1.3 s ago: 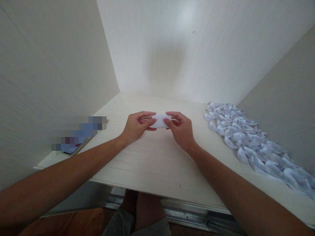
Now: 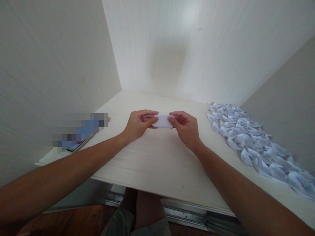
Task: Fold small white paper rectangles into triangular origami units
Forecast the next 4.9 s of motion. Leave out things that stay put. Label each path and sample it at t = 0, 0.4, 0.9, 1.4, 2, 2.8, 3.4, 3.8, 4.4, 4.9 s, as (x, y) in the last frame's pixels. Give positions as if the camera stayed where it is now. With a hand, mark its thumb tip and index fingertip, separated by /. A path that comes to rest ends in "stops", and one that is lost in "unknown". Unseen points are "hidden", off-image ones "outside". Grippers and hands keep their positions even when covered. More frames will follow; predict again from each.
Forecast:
small white folded paper: (164, 121) (164, 121) (164, 122) (163, 122) (162, 122) (163, 121) (163, 122) (163, 129) (162, 125) (161, 126)
left hand: (162, 118)/(159, 114) (161, 118)/(159, 114) (161, 117)/(159, 114) (161, 118)/(159, 114) (161, 117)/(158, 111) (163, 122)/(160, 117) (162, 118)/(159, 119) (164, 123)/(160, 124) (164, 123)/(162, 125) (163, 123)/(163, 125)
right hand: (168, 117)/(168, 115) (168, 117)/(168, 114) (167, 119)/(169, 115) (166, 121)/(168, 116) (167, 119)/(169, 116) (167, 118)/(167, 121) (163, 120)/(166, 122) (162, 121)/(163, 125) (163, 122)/(161, 124) (161, 122)/(159, 125)

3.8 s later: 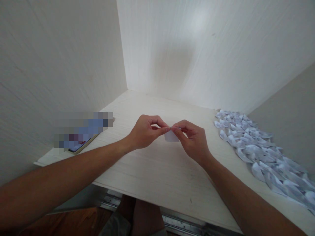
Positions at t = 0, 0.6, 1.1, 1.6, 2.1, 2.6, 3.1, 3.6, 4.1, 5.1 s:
small white folded paper: (171, 134) (171, 131) (169, 132) (198, 118) (178, 134) (174, 123) (175, 123) (175, 122) (174, 125) (173, 127)
left hand: (173, 129)/(168, 129) (174, 128)/(171, 130) (172, 129)/(172, 131) (165, 126)/(164, 130) (170, 133)/(177, 130) (169, 126)/(170, 125) (168, 126)/(170, 125) (172, 126)/(167, 125) (173, 126)/(170, 119) (172, 126)/(169, 122)
right hand: (171, 127)/(171, 131) (172, 128)/(170, 130) (170, 127)/(168, 130) (203, 109)/(202, 114) (177, 122)/(177, 124) (177, 125)/(178, 119) (174, 130)/(173, 126) (175, 123)/(175, 129) (174, 123)/(178, 115) (171, 126)/(172, 123)

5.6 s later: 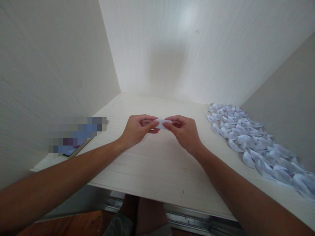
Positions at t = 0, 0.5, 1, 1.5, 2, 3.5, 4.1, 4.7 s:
left hand: (162, 122)/(159, 120) (162, 121)/(160, 120) (161, 123)/(159, 124) (163, 124)/(160, 127) (164, 124)/(160, 127) (166, 126)/(159, 131) (169, 130)/(161, 136) (168, 130)/(160, 133)
right hand: (161, 123)/(164, 120) (162, 123)/(164, 120) (161, 124)/(161, 126) (161, 126)/(162, 130) (163, 123)/(163, 128) stops

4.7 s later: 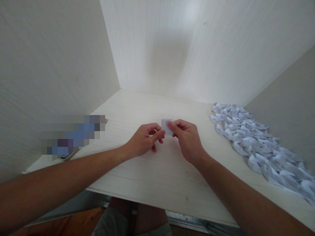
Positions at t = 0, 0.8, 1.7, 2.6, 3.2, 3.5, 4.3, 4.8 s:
small white folded paper: (167, 127) (165, 130) (158, 141) (163, 149) stops
left hand: (171, 133)/(162, 135) (164, 127)/(164, 123) (160, 137)/(159, 132) (165, 143)/(163, 140) unknown
right hand: (166, 121)/(168, 130) (166, 124)/(162, 129) (161, 141)/(156, 132) (166, 155)/(164, 157) (165, 154)/(166, 157) (167, 153)/(166, 152) stops

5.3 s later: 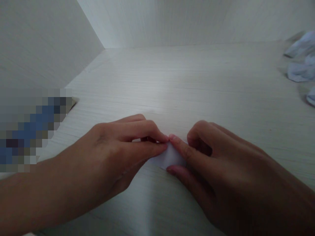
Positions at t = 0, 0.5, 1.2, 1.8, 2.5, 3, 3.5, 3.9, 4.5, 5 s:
small white folded paper: (168, 157) (172, 156) (175, 145) (171, 149) (169, 168) (166, 175) (165, 183) (165, 182) (166, 185) (166, 200)
left hand: (156, 148)/(173, 159) (159, 172)/(176, 160) (152, 185)/(165, 151) (166, 161)/(166, 147) (155, 171)/(167, 156) (155, 189)/(164, 167) (155, 191)/(160, 170) (156, 194)/(167, 181) (147, 222)/(170, 186) (151, 228)/(173, 188)
right hand: (173, 159)/(175, 159) (179, 157)/(184, 162) (170, 153)/(172, 134) (171, 167)/(172, 144) (175, 161)/(179, 156) (173, 167)/(172, 158) (177, 202)/(159, 177) (180, 199)/(159, 175) (177, 192)/(159, 173) (175, 197)/(159, 176)

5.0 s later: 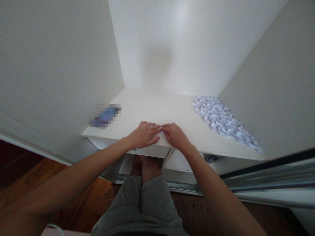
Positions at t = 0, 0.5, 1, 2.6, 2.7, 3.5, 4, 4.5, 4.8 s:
small white folded paper: (162, 131) (162, 133) (163, 136) (160, 135) (162, 135) (162, 138) (167, 132) (169, 120) (160, 112)
right hand: (164, 129)/(159, 129) (164, 133)/(159, 126) (166, 139)/(164, 132) (157, 139)/(163, 128) (157, 139)/(163, 127) (157, 139)/(162, 132) (161, 135)/(161, 124) (167, 120)/(171, 113) (158, 110)/(160, 108)

